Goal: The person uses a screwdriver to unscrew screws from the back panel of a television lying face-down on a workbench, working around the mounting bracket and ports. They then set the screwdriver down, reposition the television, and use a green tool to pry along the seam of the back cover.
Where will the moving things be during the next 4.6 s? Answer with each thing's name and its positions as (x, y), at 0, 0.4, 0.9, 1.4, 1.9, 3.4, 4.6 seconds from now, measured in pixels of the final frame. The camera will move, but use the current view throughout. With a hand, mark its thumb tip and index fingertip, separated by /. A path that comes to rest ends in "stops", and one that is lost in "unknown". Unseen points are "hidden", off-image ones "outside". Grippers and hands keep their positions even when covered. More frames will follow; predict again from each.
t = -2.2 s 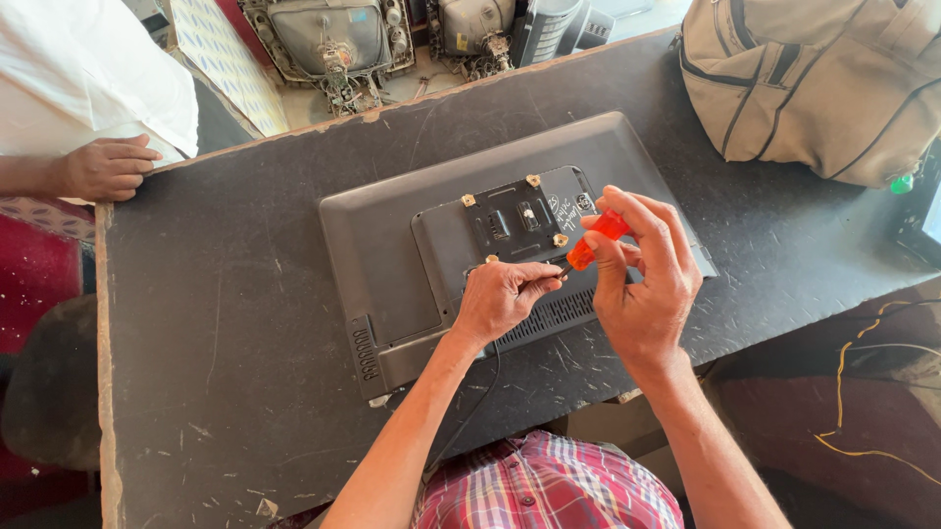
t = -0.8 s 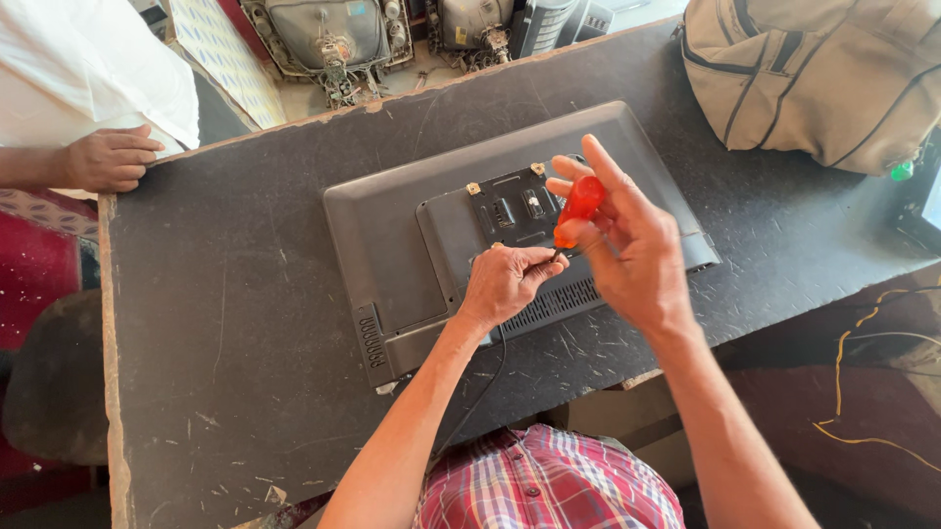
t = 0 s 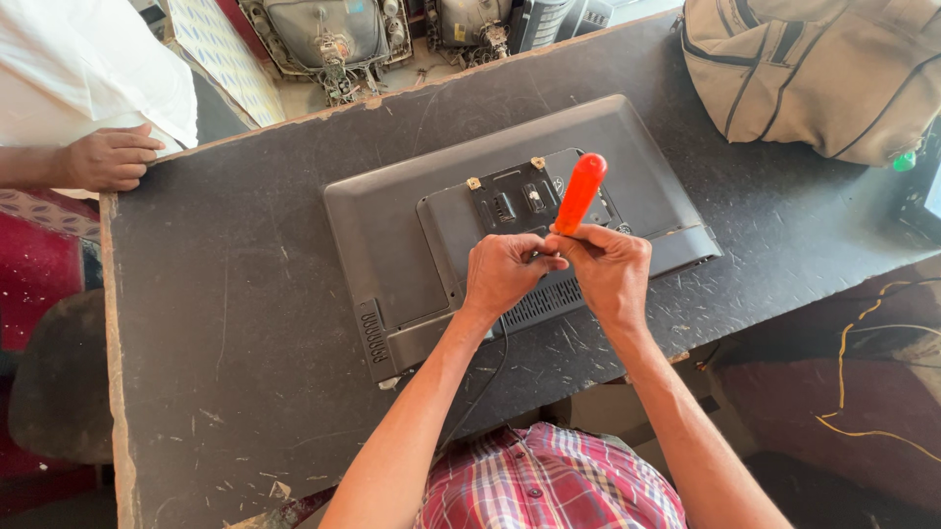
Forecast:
red-handled screwdriver: (569, 219) (566, 225) (577, 226) (588, 225) (769, 197) (631, 152) (581, 169)
left hand: (562, 261)/(553, 252) (541, 286)/(545, 267) (543, 280)/(540, 276) (542, 276)/(534, 277) (510, 251)/(521, 260) (573, 223)/(573, 213) (567, 228)/(564, 217)
right hand: (552, 238)/(555, 222) (550, 246)/(550, 228) (552, 249)/(559, 222) (565, 242)/(562, 221) (714, 208)/(757, 170) (587, 170)/(656, 88) (569, 192)/(560, 172)

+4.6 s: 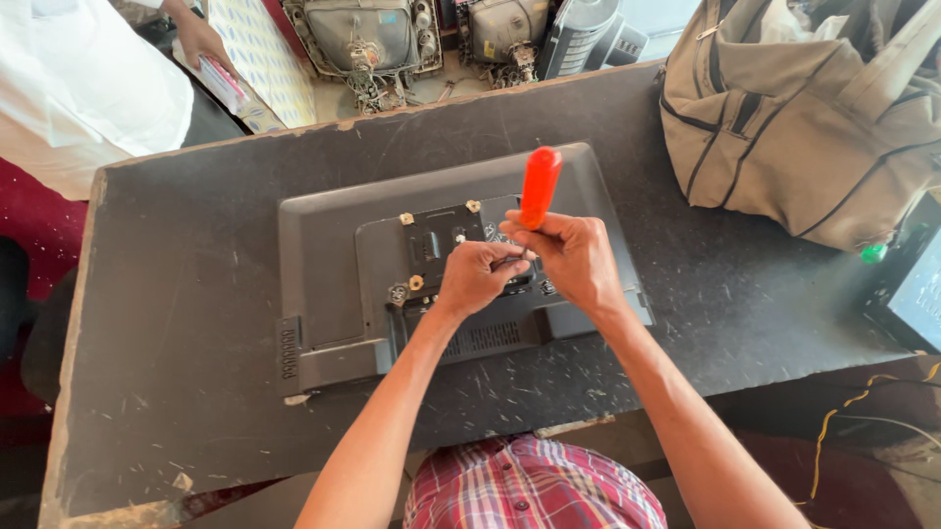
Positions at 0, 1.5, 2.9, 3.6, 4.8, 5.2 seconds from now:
red-handled screwdriver: (534, 213) (807, 252) (863, 384) (666, 270) (650, 278) (603, 263)
left hand: (527, 266)/(527, 254) (521, 277)/(513, 277) (608, 242)/(627, 227) (537, 297)/(555, 269) (536, 278)/(568, 274) (553, 295)/(567, 283)
right hand: (519, 234)/(512, 213) (729, 254)/(741, 244) (809, 356)/(860, 343) (638, 268)/(720, 221) (626, 279)/(738, 239) (584, 271)/(641, 228)

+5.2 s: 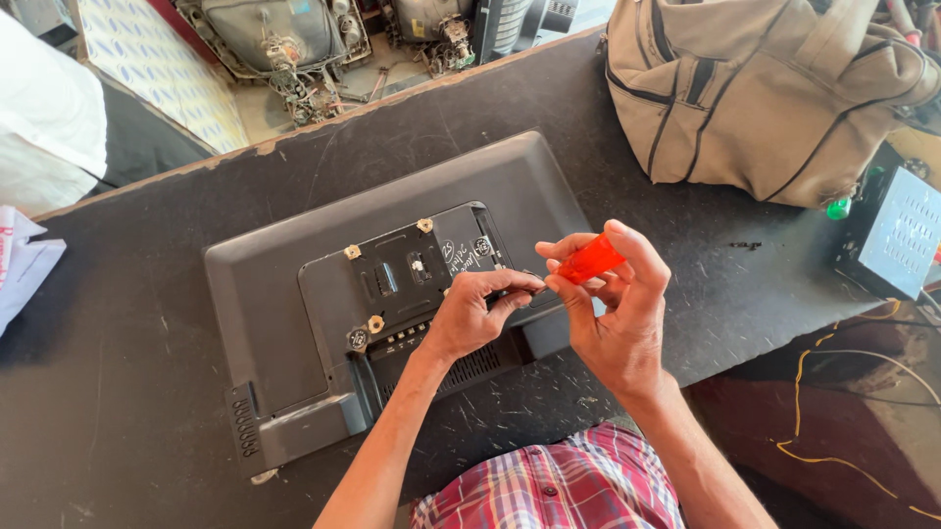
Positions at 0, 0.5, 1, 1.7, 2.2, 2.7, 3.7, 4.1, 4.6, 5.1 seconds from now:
red-handled screwdriver: (575, 269) (572, 271) (550, 281) (544, 277) (542, 277) (540, 272) (566, 265) (650, 266) (894, 316) (685, 272)
left hand: (527, 297)/(540, 283) (533, 298)/(544, 284) (535, 297)/(548, 284) (540, 289)/(553, 273) (541, 291)/(551, 275) (542, 285)/(552, 270) (516, 294)/(522, 295) (511, 298)/(511, 299) (644, 276)/(651, 271) (583, 297)/(612, 278)
right hand: (556, 277)/(611, 228) (548, 276)/(607, 229) (529, 288)/(551, 244) (537, 274)/(524, 219) (542, 281)/(522, 224) (532, 270)/(518, 210) (558, 260)/(564, 194) (673, 251)/(707, 208) outside (684, 256)/(724, 212)

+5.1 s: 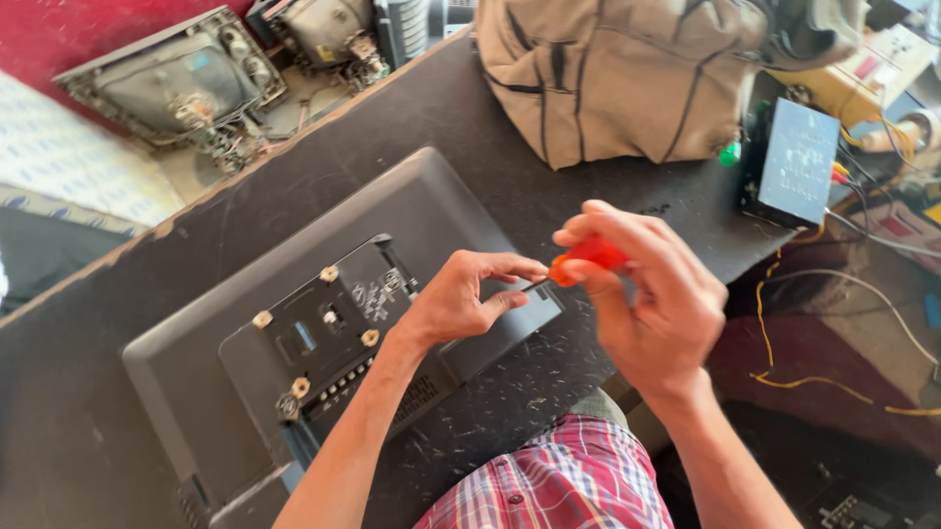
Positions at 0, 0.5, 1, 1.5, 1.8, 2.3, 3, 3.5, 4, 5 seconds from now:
red-handled screwdriver: (573, 267) (531, 271) (536, 268) (542, 265) (528, 273) (524, 272) (522, 265) (529, 259) (549, 264) (763, 238)
left hand: (519, 296)/(541, 272) (528, 286)/(538, 270) (531, 287)/(542, 267) (529, 286)/(542, 269) (528, 288)/(538, 268) (538, 278)/(547, 259) (541, 277)/(548, 258) (542, 282)/(534, 265) (509, 288)/(528, 283) (591, 231)/(600, 226)
right hand: (571, 251)/(592, 202) (524, 258)/(534, 206) (521, 257)/(543, 196) (514, 266)/(557, 200) (518, 263)/(513, 219) (531, 267)/(517, 204) (525, 260)/(515, 199) (509, 266)/(519, 185) (557, 252)/(562, 167) (804, 234)/(878, 188)

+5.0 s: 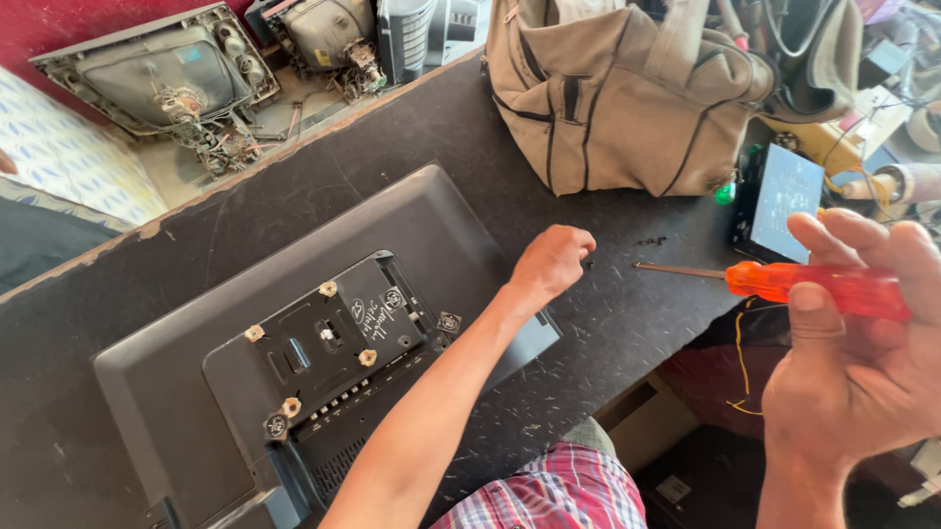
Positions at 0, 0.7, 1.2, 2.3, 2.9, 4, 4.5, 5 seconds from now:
red-handled screwdriver: (765, 281) (360, 208) (345, 200) (325, 216) (334, 205) (330, 209) (344, 204) (341, 197)
left hand: (583, 256)/(592, 251) (407, 243)/(413, 224) (412, 236)/(417, 220) (424, 242)/(425, 226) (431, 229)/(430, 194) (431, 236)/(431, 219) (423, 232)/(425, 219) (423, 231)/(424, 207)
right hand: (805, 281)/(874, 242) (364, 208)/(346, 147) (357, 198)/(340, 133) (359, 211)/(364, 173) (389, 188)/(357, 138) (346, 201)/(329, 158) (356, 201)/(331, 139) (353, 199)/(326, 135)

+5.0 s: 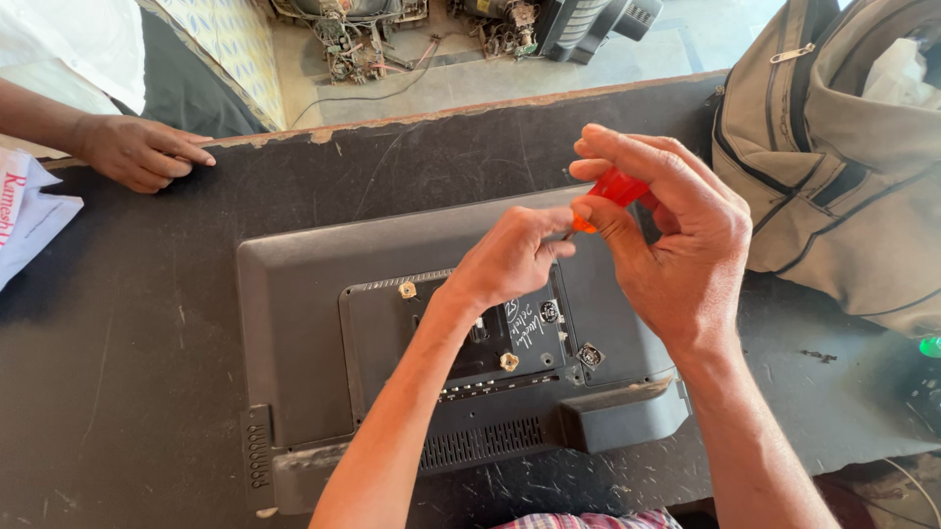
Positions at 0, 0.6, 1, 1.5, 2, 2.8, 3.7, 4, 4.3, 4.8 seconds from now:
red-handled screwdriver: (593, 210) (605, 205) (661, 202) (879, 307) (753, 261) (693, 243) stops
black flat-screen television: (459, 345) (459, 345) (459, 345) (459, 345) (459, 345) (473, 341) (471, 315) stops
left hand: (582, 245)/(596, 223) (550, 251)/(568, 218) (559, 243)/(569, 233) (698, 347)/(699, 339) (434, 369)/(378, 313) (428, 469)/(376, 415) (377, 455)/(352, 392) (375, 452)/(347, 391) (372, 445)/(346, 392) (375, 441)/(350, 383)
right hand: (572, 203)/(591, 132) (609, 190)/(621, 116) (688, 188)/(733, 106) (863, 314)/(906, 297) (744, 302)/(757, 299) (660, 391)/(673, 341) (614, 411)/(622, 360) (614, 406)/(622, 352) (612, 398)/(617, 344) (607, 406)/(616, 354)

